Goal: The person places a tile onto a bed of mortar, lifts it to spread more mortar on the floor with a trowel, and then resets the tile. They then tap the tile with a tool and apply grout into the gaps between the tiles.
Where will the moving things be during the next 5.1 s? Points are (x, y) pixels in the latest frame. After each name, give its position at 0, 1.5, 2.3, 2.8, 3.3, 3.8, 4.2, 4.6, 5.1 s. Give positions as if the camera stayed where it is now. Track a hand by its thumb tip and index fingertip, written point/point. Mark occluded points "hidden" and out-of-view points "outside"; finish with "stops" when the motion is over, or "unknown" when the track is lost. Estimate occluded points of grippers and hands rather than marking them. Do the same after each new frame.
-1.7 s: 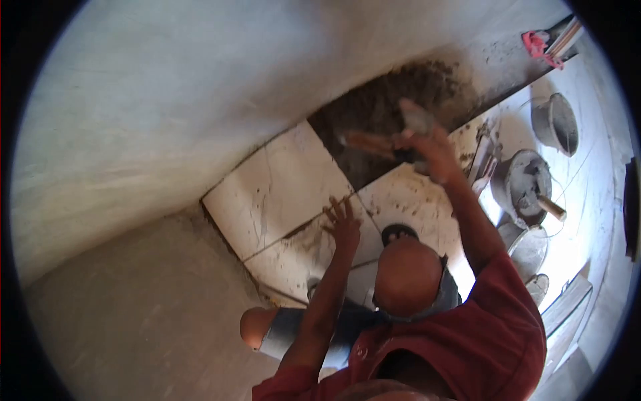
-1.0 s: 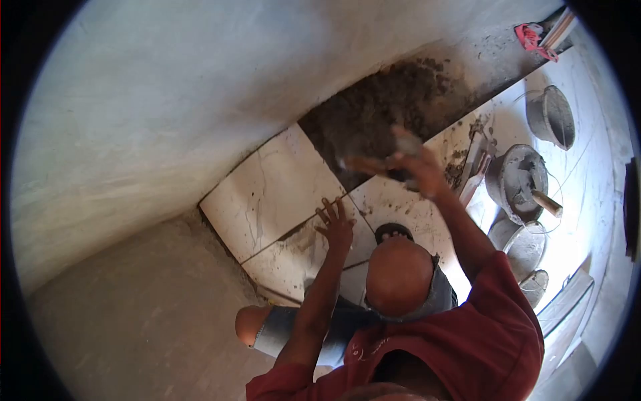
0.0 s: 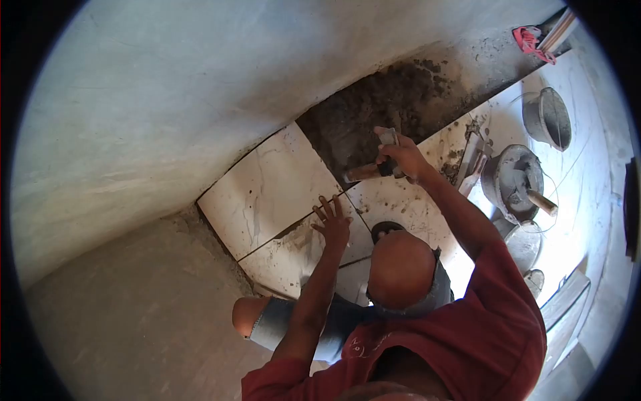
hammer with wooden handle: (379, 170) (376, 175) (374, 181) (388, 164) (390, 166) (376, 171) (375, 165) (381, 162) (377, 149)
right hand: (382, 145)/(376, 130) (387, 154)/(379, 138) (386, 154)/(381, 140) (408, 141)/(398, 129) (405, 141)/(397, 130) (392, 137)/(382, 133) (390, 134)/(381, 124) (395, 130)/(386, 122) (389, 124)/(379, 110)

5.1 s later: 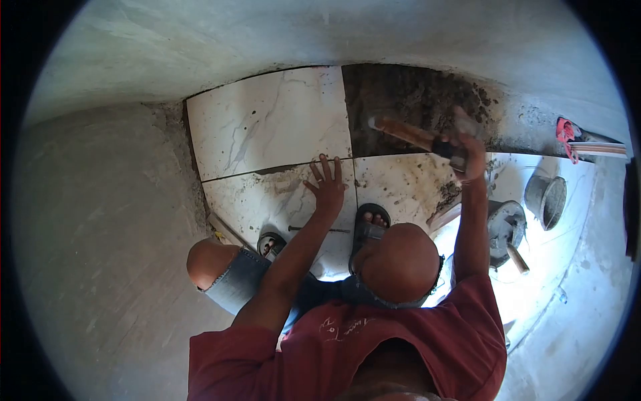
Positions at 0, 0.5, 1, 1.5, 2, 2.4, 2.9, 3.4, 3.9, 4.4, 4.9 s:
hammer with wooden handle: (428, 141) (404, 142) (419, 132) (431, 133) (405, 125) (418, 114) (425, 130) (409, 148) (433, 157) (409, 158) (399, 159)
right hand: (456, 128)/(448, 110) (431, 131)/(429, 112) (446, 119)/(443, 98) (449, 124)/(443, 104) (433, 112)/(429, 96) (446, 101)/(445, 84) (442, 121)/(443, 101) (432, 132)/(425, 115) (452, 156)/(448, 132) (437, 140)/(428, 124) (420, 137)/(417, 118)

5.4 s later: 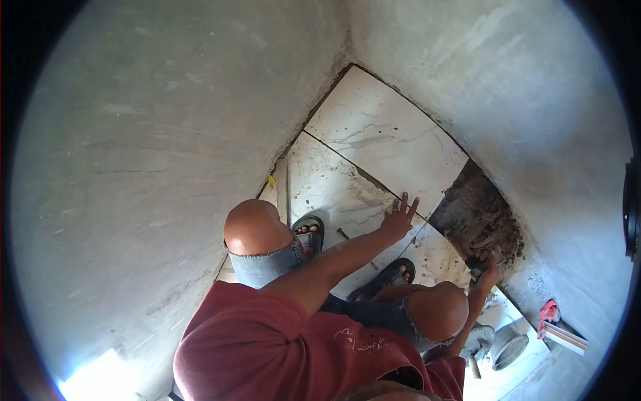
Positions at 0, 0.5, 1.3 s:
hammer with wooden handle: (469, 258) (469, 255) (461, 245)
left hand: (410, 225)/(417, 196) (318, 135)/(319, 121) (314, 150)/(316, 135)
right hand: (492, 251)/(487, 252) (496, 250)/(492, 248) (488, 224)/(489, 221)

